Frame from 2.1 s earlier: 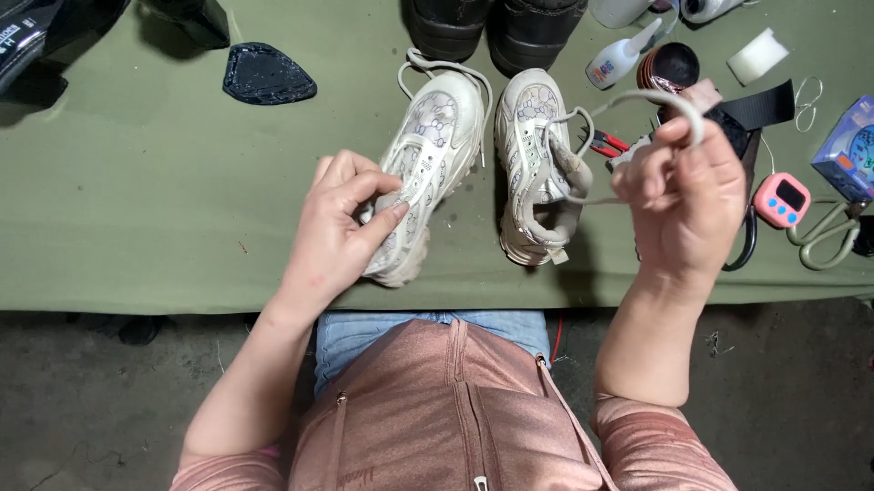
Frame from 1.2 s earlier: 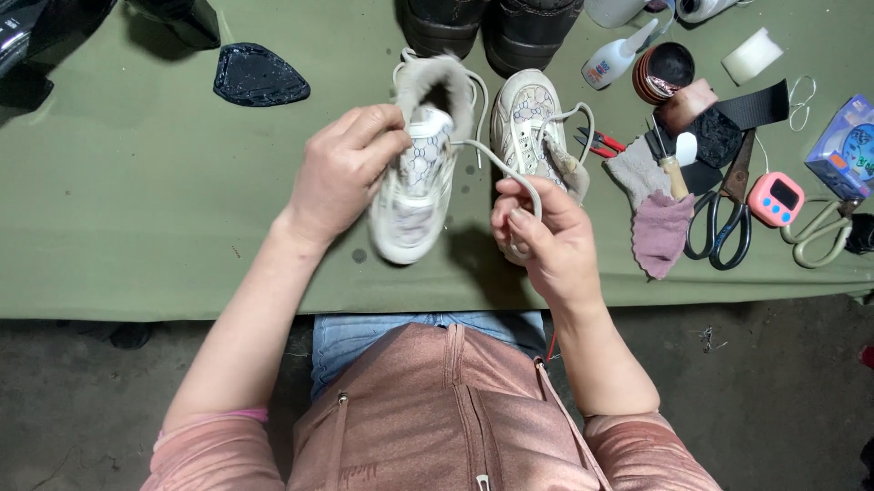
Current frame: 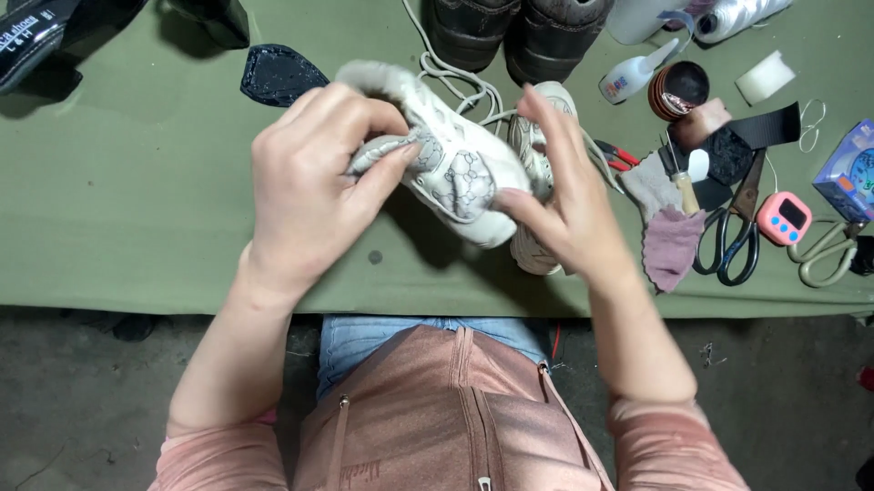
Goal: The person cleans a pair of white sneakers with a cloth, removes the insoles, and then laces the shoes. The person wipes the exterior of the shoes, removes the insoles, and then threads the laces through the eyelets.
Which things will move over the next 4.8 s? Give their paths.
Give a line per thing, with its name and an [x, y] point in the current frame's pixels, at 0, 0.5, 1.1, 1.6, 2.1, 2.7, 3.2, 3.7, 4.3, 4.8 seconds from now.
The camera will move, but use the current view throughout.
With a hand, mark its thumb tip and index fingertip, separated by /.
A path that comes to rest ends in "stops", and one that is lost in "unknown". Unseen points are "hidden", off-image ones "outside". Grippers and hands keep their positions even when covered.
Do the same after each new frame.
white patterned sneaker: [437, 157] [466, 214] [447, 186] [440, 137] [480, 141] [450, 136] [438, 154] [438, 154] [424, 165] [366, 139]
beige insole: hidden hidden [447, 219] hidden hidden hidden [458, 189] [468, 191] [642, 134] [510, 168]
left hand: [419, 144]/[402, 142] [481, 228]/[504, 164] [433, 190]/[432, 132] [457, 224]/[465, 166] [498, 244]/[515, 197] [463, 228]/[472, 180] [438, 201]/[422, 138] [436, 189]/[406, 123] [384, 166]/[358, 117] [328, 168]/[287, 118]
right hand: [512, 178]/[539, 88] [518, 144]/[495, 126] [499, 203]/[511, 157] [448, 231]/[454, 208] [476, 226]/[471, 246] [483, 189]/[472, 204] [452, 201]/[459, 160] [493, 156]/[485, 139] [669, 192]/[663, 183] [489, 168]/[485, 137]

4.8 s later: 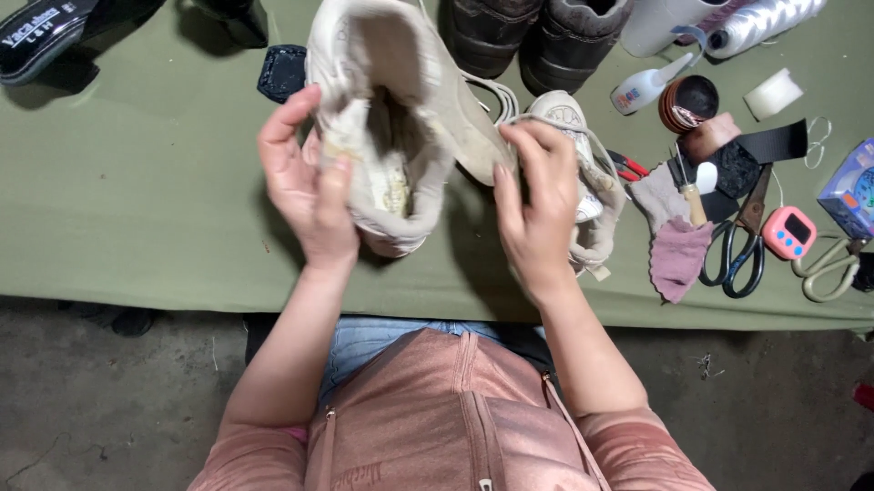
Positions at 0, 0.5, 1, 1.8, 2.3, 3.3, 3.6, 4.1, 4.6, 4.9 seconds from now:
white patterned sneaker: [382, 130] [566, 145] [356, 90] [407, 99] [448, 124] [486, 124] [477, 115] [487, 125] [426, 96] [473, 126]
pink and grey cloth: [672, 235] [672, 235] [672, 235] [672, 235] [662, 210] [576, 178] [535, 163] [607, 210] [666, 248] [660, 251]
left hand: [344, 157]/[305, 106] [444, 239]/[349, 117] [366, 147]/[225, 84] [350, 143]/[394, 100] [378, 129]/[464, 124] [442, 174]/[460, 146] [441, 172]/[454, 138] [438, 192]/[448, 151] [371, 154]/[416, 128] [413, 158]/[476, 152]
right hand: [503, 164]/[501, 132] [581, 141]/[515, 102] [488, 52]/[415, 35] [403, 237]/[438, 146] [660, 231]/[681, 222] [488, 160]/[494, 160] [486, 133]/[500, 136] [491, 225]/[484, 202] [676, 242]/[683, 222] [658, 226]/[671, 203]

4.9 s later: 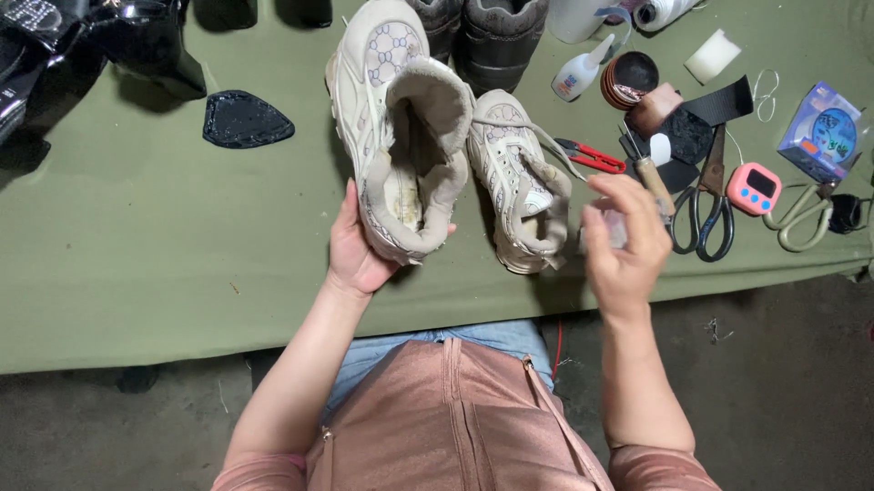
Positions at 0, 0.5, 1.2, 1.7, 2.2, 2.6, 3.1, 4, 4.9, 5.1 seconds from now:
white patterned sneaker: [399, 136] [400, 150] [413, 160] [413, 154] [386, 165] [359, 169] hidden hidden hidden hidden
pink and grey cloth: [608, 229] [608, 229] [608, 229] [608, 229] [608, 229] [608, 229] [608, 229] [608, 229] [506, 221] [338, 239]
small white block: [712, 56] [712, 56] [712, 56] [712, 56] [712, 56] [712, 56] [712, 56] [694, 53] [671, 86] [671, 86]
left hand: [345, 176]/[409, 160] [355, 187]/[411, 175] [387, 214]/[397, 184] [390, 215]/[386, 182] [365, 179]/[359, 145] [301, 165]/[314, 140] unknown
right hand: [587, 204]/[593, 180] [444, 219]/[446, 181] [453, 230]/[442, 215] [437, 233]/[433, 165] [405, 221]/[408, 219] [467, 229]/[454, 207] [761, 109]/[764, 97] [704, 65]/[703, 46] [512, 233]/[525, 216] [367, 227]/[346, 217]

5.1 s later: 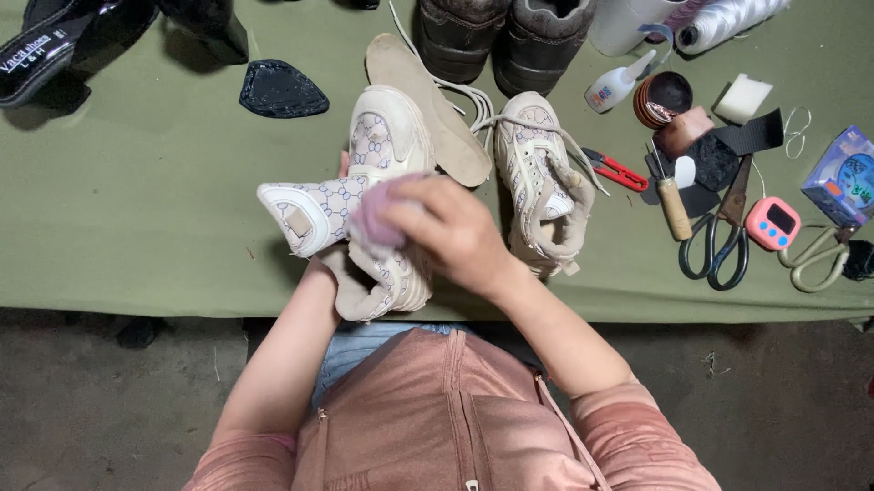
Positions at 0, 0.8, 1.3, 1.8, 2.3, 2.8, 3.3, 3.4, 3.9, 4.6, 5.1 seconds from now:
white patterned sneaker: hidden hidden hidden hidden [372, 137] [335, 133] [316, 132] [311, 135] [339, 111] [363, 207] [365, 208]
pink and grey cloth: [382, 215] [469, 109] [403, 171] [423, 215] [503, 142] [483, 158] [417, 221] [446, 188] [363, 166] [471, 128] [418, 155]
right hand: [414, 207]/[397, 194] [481, 154]/[454, 135] [426, 202]/[394, 175] [455, 221]/[422, 203] [449, 182]/[504, 98] [460, 179]/[493, 148] [408, 250]/[409, 214] [416, 235]/[419, 192] [346, 246]/[334, 200] [442, 189]/[442, 146] [418, 174]/[403, 160]

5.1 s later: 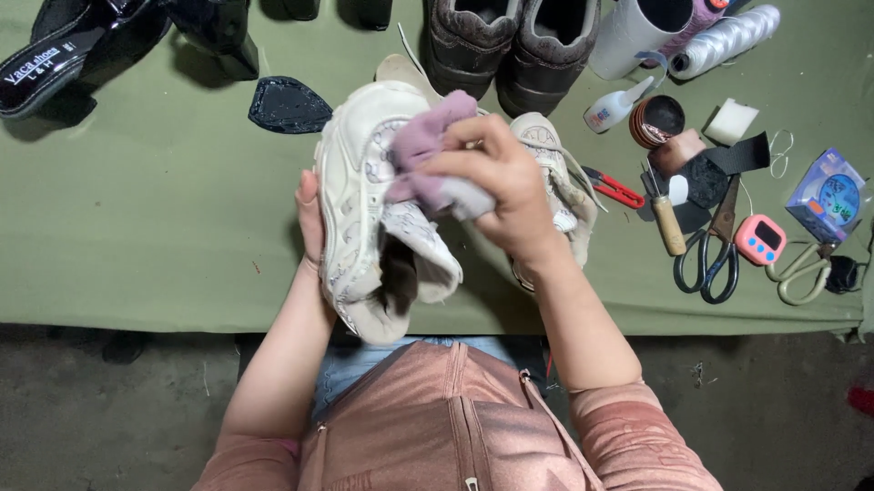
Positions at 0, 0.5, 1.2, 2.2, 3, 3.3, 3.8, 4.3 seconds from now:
white patterned sneaker: [371, 211] [340, 184] [364, 179] [320, 118] [363, 128] [377, 133] [381, 138] [401, 155]
pink and grey cloth: [437, 157] [474, 192] [514, 156] [424, 216] [647, 234] [424, 236] [482, 154] [441, 150]
left hand: [303, 175]/[378, 147] [289, 204]/[365, 180] [324, 149]/[388, 135] [267, 140]/[251, 117] [293, 107]/[308, 110] [334, 135]/[321, 130] [361, 159]/[331, 147] [390, 189]/[366, 142]
right hand: [434, 176]/[420, 163] [495, 187]/[483, 152] [500, 130]/[486, 121] [401, 227]/[415, 189] [632, 209]/[652, 203] [426, 236]/[433, 209] [463, 142]/[463, 119] [457, 129]/[445, 101]

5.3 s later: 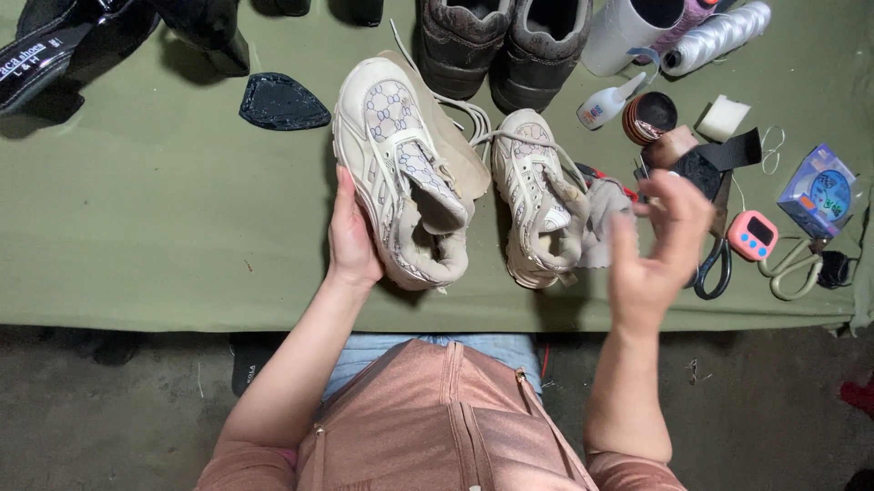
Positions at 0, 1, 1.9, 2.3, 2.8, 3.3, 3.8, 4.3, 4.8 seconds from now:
white patterned sneaker: [403, 175] [407, 199] [380, 207] [384, 202] [383, 217] [381, 210] [379, 206] [375, 197] [386, 203]
beige insole: [462, 153] [462, 153] [439, 98] [478, 173] [425, 241] [405, 229] [400, 224] [390, 205] [409, 234]
left hand: [342, 165]/[372, 137] [410, 220]/[394, 138] [340, 139]/[366, 129] [388, 216]/[370, 156] [363, 216]/[376, 145] [352, 219]/[367, 139] [353, 215]/[358, 138] [364, 217]/[335, 134] [378, 203]/[299, 132]
right hand: [606, 209]/[645, 176] [430, 165]/[435, 148] [448, 175]/[462, 120] [523, 229]/[482, 204] [477, 278]/[461, 255] [428, 265]/[439, 251] [440, 267]/[413, 239] [404, 226]/[399, 200] [414, 223]/[388, 196]

